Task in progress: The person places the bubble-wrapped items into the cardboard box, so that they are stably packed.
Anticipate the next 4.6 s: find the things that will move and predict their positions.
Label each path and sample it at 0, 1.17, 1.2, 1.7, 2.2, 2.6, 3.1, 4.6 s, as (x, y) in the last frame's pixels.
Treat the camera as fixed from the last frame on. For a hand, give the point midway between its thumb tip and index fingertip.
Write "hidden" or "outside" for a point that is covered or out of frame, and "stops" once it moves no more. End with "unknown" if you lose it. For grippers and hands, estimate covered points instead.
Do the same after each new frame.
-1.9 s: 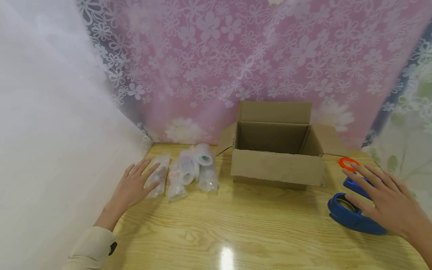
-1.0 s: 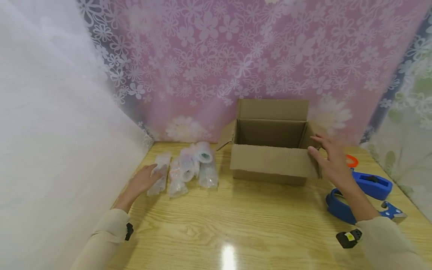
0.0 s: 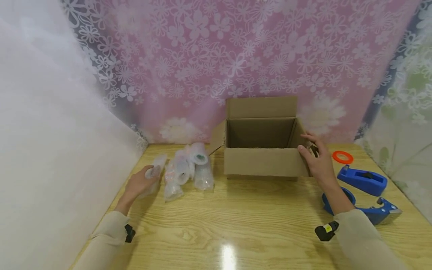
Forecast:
flat bubble-wrapped packet: (155, 173) (214, 129) (217, 129) (242, 127) (263, 128) (271, 134) (271, 141) hidden
left hand: (161, 170) (208, 137) (209, 137) (233, 131) (253, 130) (260, 134) (262, 139) (205, 138)

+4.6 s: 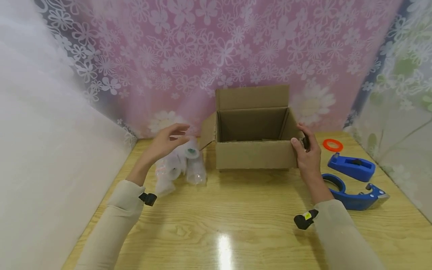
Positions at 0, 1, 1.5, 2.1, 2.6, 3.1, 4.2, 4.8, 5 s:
bubble-wrapped roll with pink and blue contents: (173, 165) (173, 165) (175, 161) (168, 153) (173, 139) (194, 127) (250, 125) (257, 128) (257, 129)
left hand: (195, 132) (175, 152) (178, 154) (173, 148) (179, 137) (193, 128) (244, 125) (253, 126) (254, 128)

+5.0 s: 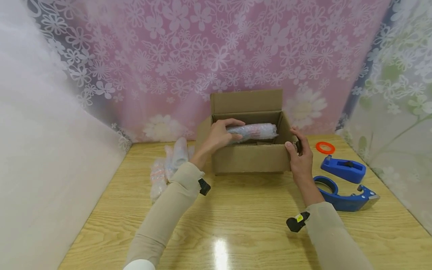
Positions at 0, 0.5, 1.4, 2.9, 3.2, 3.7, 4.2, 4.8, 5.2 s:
small bubble-wrapped pink item: (158, 178) (158, 178) (158, 178) (158, 178) (158, 178) (165, 179) (160, 179) (158, 178) (158, 164)
left hand: (248, 131) (250, 135) (250, 131) (163, 162) (163, 168) (169, 170) (167, 169) (166, 168) (160, 158)

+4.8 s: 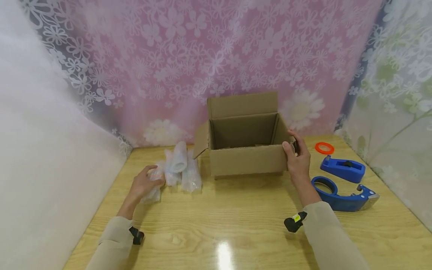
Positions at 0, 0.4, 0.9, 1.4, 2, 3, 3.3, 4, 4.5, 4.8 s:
small bubble-wrapped pink item: (155, 180) (152, 167) (166, 151) (193, 133) (228, 130) (252, 129) (254, 131) (254, 137) (252, 139) (244, 143)
left hand: (165, 171) (160, 162) (175, 147) (200, 134) (231, 130) (250, 132) (251, 134) (252, 140) stops

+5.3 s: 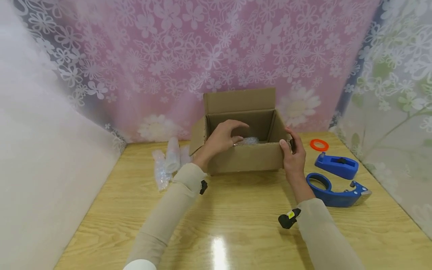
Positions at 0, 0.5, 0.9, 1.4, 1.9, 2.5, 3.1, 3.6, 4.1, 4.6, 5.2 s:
whitish bubble-wrapped tube: (173, 154) (173, 154) (173, 154) (173, 154) (173, 154) (179, 154) (178, 151) (171, 145) (171, 136) (185, 125) (219, 121)
left hand: (250, 133) (218, 126) (187, 136) (178, 144) (176, 145) (179, 148) (178, 147) (173, 143) (173, 135) (183, 127) (215, 125)

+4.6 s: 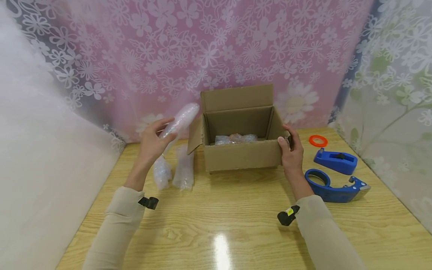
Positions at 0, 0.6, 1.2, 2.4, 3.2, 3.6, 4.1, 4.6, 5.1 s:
whitish bubble-wrapped tube: (179, 124) (212, 120) (236, 125) (246, 136) (233, 139) stops
left hand: (181, 126) (212, 124) (234, 129) (244, 136) (239, 130) (205, 126) (172, 136) (162, 147) (165, 160)

